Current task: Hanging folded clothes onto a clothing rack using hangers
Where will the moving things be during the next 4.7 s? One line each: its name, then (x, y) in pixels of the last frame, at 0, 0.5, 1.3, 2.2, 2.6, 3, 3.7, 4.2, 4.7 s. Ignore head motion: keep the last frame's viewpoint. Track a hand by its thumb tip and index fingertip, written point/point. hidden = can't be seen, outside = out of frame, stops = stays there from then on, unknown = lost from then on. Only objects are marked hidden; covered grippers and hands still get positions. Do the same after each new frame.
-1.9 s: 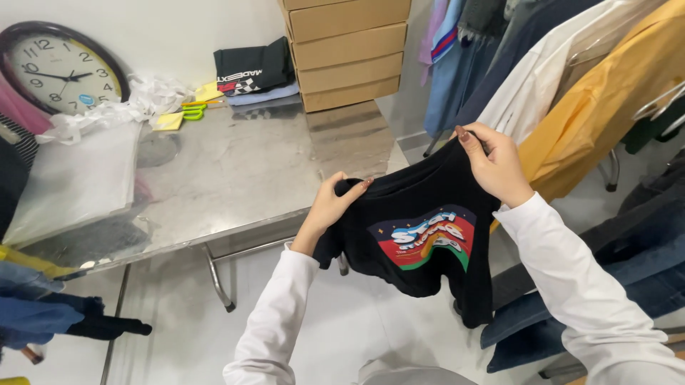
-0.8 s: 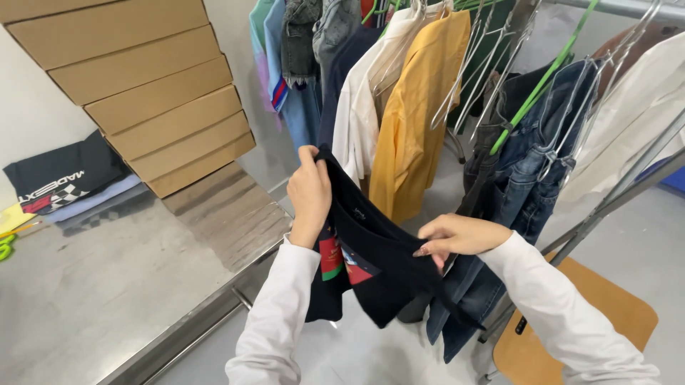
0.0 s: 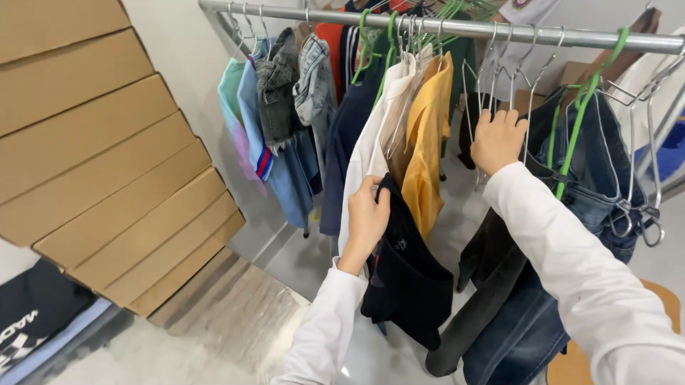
black T-shirt with colorful print: (407, 273) (409, 255) (377, 256) (376, 269) (399, 253) (394, 261) (396, 269) (400, 267) (435, 279)
white wire hanger: (479, 96) (481, 116) (487, 200) (421, 220) (461, 219) (483, 208) (403, 211) (417, 215) (471, 216)
left hand: (383, 190)/(386, 184) (403, 172)/(404, 167) (339, 158)/(337, 147) (362, 187)/(361, 173) (385, 185)/(382, 162) (385, 176)/(377, 182) (315, 201)/(307, 206) (343, 205)/(336, 209) (353, 222)/(336, 222)
right hand: (481, 141)/(488, 121) (501, 136)/(506, 133) (586, 249)/(574, 250) (493, 257)/(480, 258) (547, 265)/(534, 268) (466, 259)/(458, 248) (516, 262)/(520, 258) (507, 232)/(498, 226) (525, 215)/(524, 216)

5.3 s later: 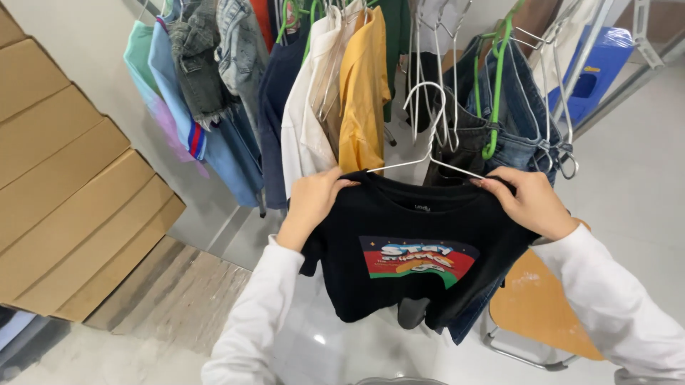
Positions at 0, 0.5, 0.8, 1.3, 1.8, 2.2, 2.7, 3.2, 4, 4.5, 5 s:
black T-shirt with colorful print: (412, 246) (506, 317) (454, 312) (393, 196) (391, 143) (371, 160) (371, 212) stops
white wire hanger: (426, 173) (461, 226) (416, 218) (392, 86) (393, 44) (356, 28) hidden hidden hidden hidden hidden
black and green collared shirt: outside outside outside outside outside outside outside outside outside outside (109, 355)
left hand: (353, 181)/(337, 182) (418, 158)/(386, 130) (430, 121)/(443, 128) (364, 138)/(348, 110) (353, 141)/(345, 118) (350, 150)/(348, 131) (210, 260)/(203, 267) outside outside outside outside
right hand: (484, 182)/(477, 183) (524, 270)/(497, 267) (445, 263)/(432, 257) (412, 123)/(406, 110) (399, 70)/(396, 66) (376, 76)/(378, 49) (236, 215)/(235, 209) (94, 329)/(79, 330) outside/(18, 312) (27, 284)/(20, 278) (193, 238)/(202, 241)

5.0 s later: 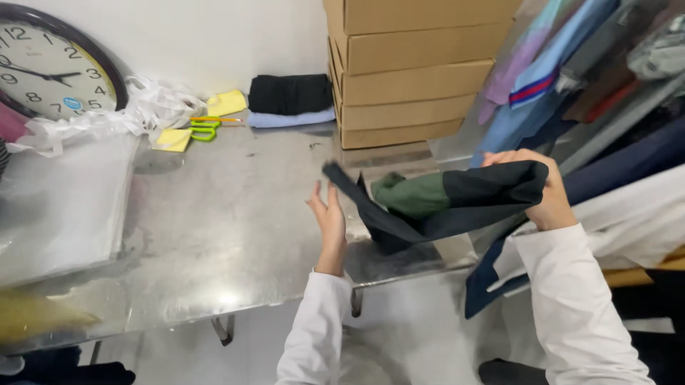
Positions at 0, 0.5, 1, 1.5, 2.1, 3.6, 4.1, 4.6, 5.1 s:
black and green collared shirt: (444, 201) (620, 309) (510, 333) (539, 375) (608, 362) outside outside (631, 291) (627, 285)
left hand: (330, 186)/(320, 183) (521, 340)/(546, 284) (464, 182)/(487, 177) (571, 274)/(565, 231) (488, 224)/(481, 224) outside outside outside outside
right hand: (508, 169)/(502, 176) (590, 219)/(591, 218) (589, 258)/(577, 232) (566, 269)/(561, 251) outside outside outside outside outside

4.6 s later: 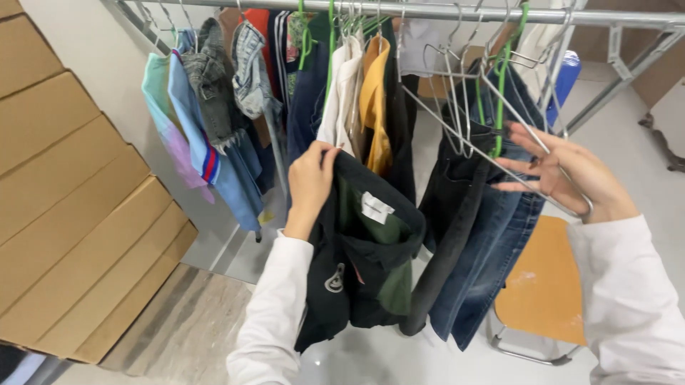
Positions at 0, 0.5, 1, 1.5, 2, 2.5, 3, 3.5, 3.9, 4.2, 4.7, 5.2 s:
black and green collared shirt: (362, 257) (358, 244) (374, 259) (388, 250) (380, 238) (386, 231) (388, 223) (403, 254) (410, 265) (424, 281) (459, 305) (507, 312)
gray wire hanger: (492, 123) (469, 201) (404, 215) (449, 205) (460, 171) (407, 164) (403, 170) (434, 196) (449, 216) (438, 232) (476, 252) (531, 260)
left hand: (336, 149)/(332, 151) (326, 137)/(325, 145) (385, 166)/(384, 166) (360, 146)/(340, 142) (348, 134)/(332, 140) (321, 155)/(314, 165) (318, 159)/(317, 170) (364, 192)/(352, 196) (327, 200)/(323, 203) (390, 230)/(379, 219) (448, 237)/(432, 232) (448, 230)/(429, 225)
right hand: (538, 169)/(512, 127) (565, 262)/(523, 225) (464, 263)/(437, 233) (492, 262)/(484, 238) (467, 232)/(473, 224) (483, 279)/(482, 249) (520, 226)/(503, 187) (460, 212)/(457, 213) (476, 220)/(481, 227) (457, 243)/(462, 246) (542, 303)/(526, 306) (598, 315)/(572, 308)

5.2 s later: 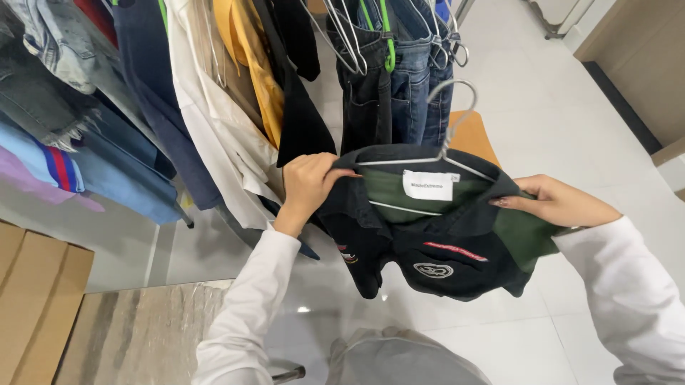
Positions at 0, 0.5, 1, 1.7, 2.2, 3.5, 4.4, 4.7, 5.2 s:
black T-shirt with colorful print: (300, 112) (300, 112) (292, 114) (270, 106) (268, 134) hidden hidden hidden (300, 236)
black and green collared shirt: (428, 230) (458, 255) (405, 230) (334, 93) (324, 113) hidden hidden hidden (341, 184)
gray wire hanger: (439, 173) (444, 194) (368, 137) outside outside hidden hidden hidden hidden
plain black garment: hidden hidden hidden hidden hidden outside outside outside (225, 368)
left hand: (356, 169)/(337, 169) (351, 133)/(356, 123) (284, 118)/(274, 116) (278, 132)/(287, 130) (286, 165)/(283, 151) outside outside outside outside
right hand: (502, 204)/(481, 204) (516, 255)/(494, 257) (395, 200)/(380, 185) outside (293, 42)/outside outside outside outside (176, 352)/(153, 324)

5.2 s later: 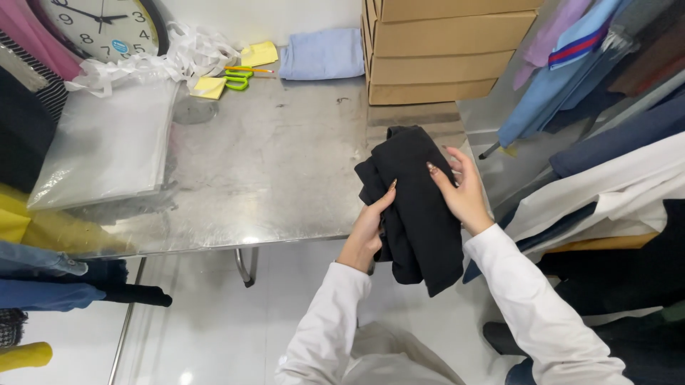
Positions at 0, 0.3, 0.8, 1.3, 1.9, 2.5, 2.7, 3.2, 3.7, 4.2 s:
plain black garment: (415, 205) (410, 195) (421, 174) (423, 160) (410, 164) (539, 251) (538, 264) (482, 243) (508, 262) (521, 257)
left hand: (396, 187)/(397, 182) (407, 178)/(406, 173) (350, 136)/(355, 137) (442, 189)/(450, 174) (257, 114)/(275, 114) (512, 224)/(518, 194) (512, 211)/(508, 210) (557, 194)/(560, 200) (565, 257)/(557, 207) (495, 207)/(485, 212)
right hand: (433, 167)/(451, 146) (399, 199)/(432, 156) (504, 143)/(492, 139) (446, 156)/(446, 140) (579, 153)/(582, 145) (625, 157)/(605, 154) (647, 186)/(617, 188) (523, 250)/(571, 221) (592, 238)/(580, 225) (671, 263)/(647, 256)

